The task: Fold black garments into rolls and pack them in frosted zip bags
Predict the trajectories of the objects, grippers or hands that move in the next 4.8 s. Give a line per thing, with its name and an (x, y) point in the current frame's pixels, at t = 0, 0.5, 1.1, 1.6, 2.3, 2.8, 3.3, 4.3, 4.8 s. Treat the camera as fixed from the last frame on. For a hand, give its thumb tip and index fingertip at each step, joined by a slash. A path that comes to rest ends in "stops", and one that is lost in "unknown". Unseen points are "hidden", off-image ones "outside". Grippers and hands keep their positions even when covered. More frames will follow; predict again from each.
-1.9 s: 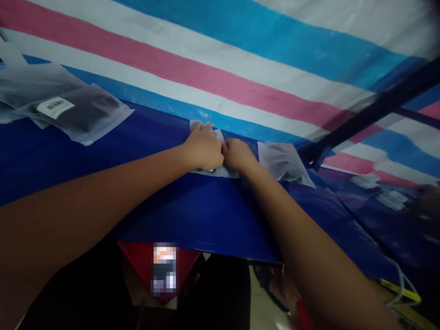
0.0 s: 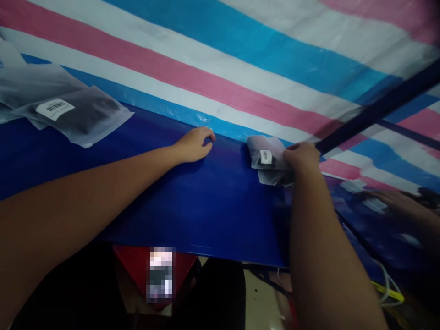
frosted zip bag packed with a black garment: (268, 153) (269, 158) (278, 162) stops
frosted zip bag with barcode label: (81, 114) (81, 114) (81, 114) (70, 112) (179, 158) (182, 157) (183, 148) (187, 131) (186, 128)
left hand: (210, 144)/(215, 143) (210, 145)/(215, 143) (210, 143)/(215, 142) (144, 113)/(121, 102) (204, 141)/(200, 126) (210, 147)/(197, 133) (196, 129)/(178, 119) (215, 161)/(208, 155) (215, 156)/(213, 157)
right hand: (288, 155)/(285, 152) (290, 159)/(288, 161) (279, 131)/(282, 124) (214, 147)/(211, 141) (208, 149)/(209, 146) (209, 151)/(212, 145) (193, 155)/(190, 146) (209, 151)/(213, 153) (210, 155)/(218, 157)

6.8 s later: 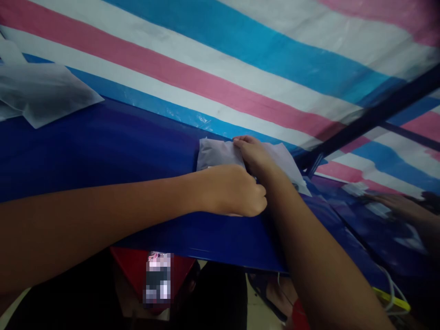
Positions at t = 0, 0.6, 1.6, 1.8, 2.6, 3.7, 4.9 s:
frosted zip bag with barcode label: (221, 157) (217, 153) (222, 167) (223, 166) (225, 171) (225, 178) (224, 178)
left hand: (248, 196)/(241, 202) (251, 195)/(248, 189) (207, 134)/(206, 130) (209, 135)/(207, 139) unknown
right hand: (234, 142)/(234, 142) (231, 145)/(232, 137) (222, 146)/(227, 139) (225, 146)/(228, 144) (226, 144)/(225, 140) (223, 146)/(223, 144) (220, 147)/(221, 147)

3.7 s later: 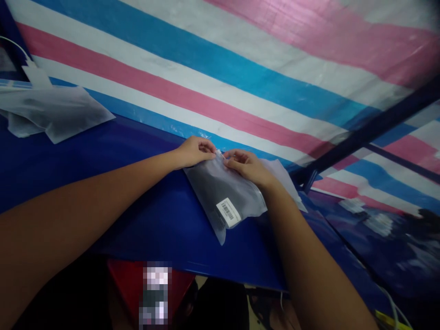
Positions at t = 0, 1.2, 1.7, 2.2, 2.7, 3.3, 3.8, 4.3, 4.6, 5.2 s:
frosted zip bag with barcode label: (224, 192) (222, 193) (221, 193) (228, 178) (216, 165) (216, 168) (218, 172) (214, 161) (212, 158) (185, 152)
black garment with orange lettering: hidden hidden hidden (221, 175) (211, 161) (213, 165) (212, 167) (222, 160) (224, 157) (247, 150)
left hand: (214, 158)/(215, 153) (216, 152)/(216, 152) (216, 152)/(215, 152) (216, 147)/(211, 151) (219, 141)/(217, 145) (218, 138)/(219, 146) (206, 135)/(203, 139) (192, 128)/(194, 132) (189, 126)/(189, 133) (169, 128)/(168, 129)
right hand: (222, 162)/(222, 160) (219, 163)/(221, 163) (219, 162)/(222, 164) (232, 148)/(238, 153) (234, 153)/(233, 148) (208, 157)/(207, 149) (204, 164)/(203, 156) (214, 156)/(215, 157) (217, 154)/(214, 154) (249, 145)/(252, 144)

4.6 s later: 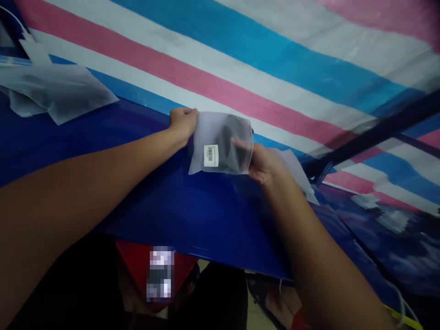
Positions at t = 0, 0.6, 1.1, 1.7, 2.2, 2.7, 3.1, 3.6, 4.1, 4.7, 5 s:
frosted zip bag with barcode label: (221, 144) (191, 139) (181, 151) (166, 140) (167, 140) (138, 126) (138, 126) (138, 126) (138, 126) (151, 132) (143, 128)
black garment with orange lettering: (233, 144) (258, 138) (249, 142) (245, 142) (241, 143) (232, 147) (223, 149) (206, 161) (207, 158) stops
left hand: (196, 111)/(196, 117) (175, 113)/(174, 113) (197, 139)/(190, 130) (178, 120)/(169, 114) (179, 127)/(179, 123) (203, 127)/(207, 128) (186, 139)/(190, 141) (190, 136)/(194, 138) unknown
right hand: (227, 140)/(223, 141) (261, 132)/(265, 131) (248, 137)/(251, 135) (243, 137)/(245, 138) (240, 138)/(240, 139) (230, 141)/(227, 144) (222, 159)/(219, 142) (216, 175)/(201, 150) (216, 171)/(203, 146) stops

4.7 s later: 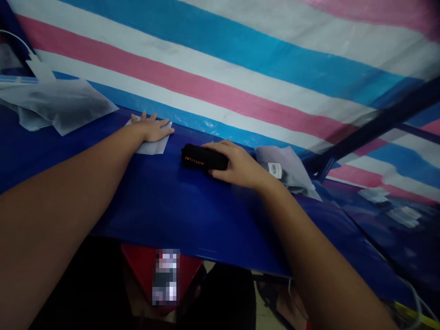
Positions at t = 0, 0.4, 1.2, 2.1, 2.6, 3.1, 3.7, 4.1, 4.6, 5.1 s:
frosted zip bag with barcode label: (149, 138) (142, 135) stops
black garment with orange lettering: (205, 159) (205, 159) (204, 170) (210, 175) (214, 182) (207, 177) (213, 189) (218, 200) stops
left hand: (175, 129)/(167, 121) (173, 125)/(164, 123) (215, 151)/(211, 152) (204, 165)/(225, 142) (205, 158)/(215, 146) (201, 153)/(221, 139) (202, 155)/(218, 138) (205, 155)/(214, 141) (207, 148)/(215, 135) (198, 142)/(219, 131)
right hand: (214, 172)/(200, 147) (213, 173)/(198, 148) (211, 173)/(201, 151) (218, 168)/(212, 144) (219, 162)/(216, 148) (222, 160)/(217, 138) (222, 157)/(218, 142) (221, 156)/(216, 142) (222, 152)/(220, 141) (220, 150)/(221, 142)

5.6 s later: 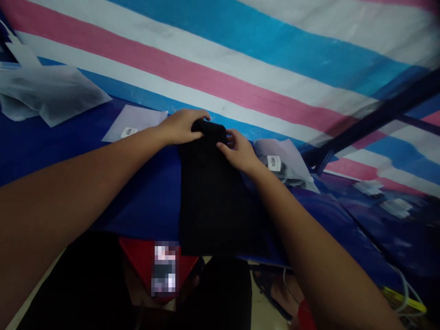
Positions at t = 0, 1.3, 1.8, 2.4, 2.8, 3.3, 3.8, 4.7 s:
black garment with orange lettering: (218, 192) (217, 188) (217, 188) (218, 186) (218, 186) (219, 185) (214, 181) (211, 189)
left hand: (202, 132)/(212, 121) (204, 131)/(199, 127) (204, 137)/(203, 135) (212, 135)/(207, 131) (205, 143)/(203, 138) (205, 139)/(205, 136) (205, 135)/(208, 128) (250, 225)/(246, 200)
right hand: (218, 144)/(220, 134) (220, 140)/(221, 124) (221, 143)/(223, 129) (227, 143)/(228, 133) (226, 145)/(226, 136) (225, 145)/(221, 140) (223, 144)/(221, 139) (221, 143)/(220, 140)

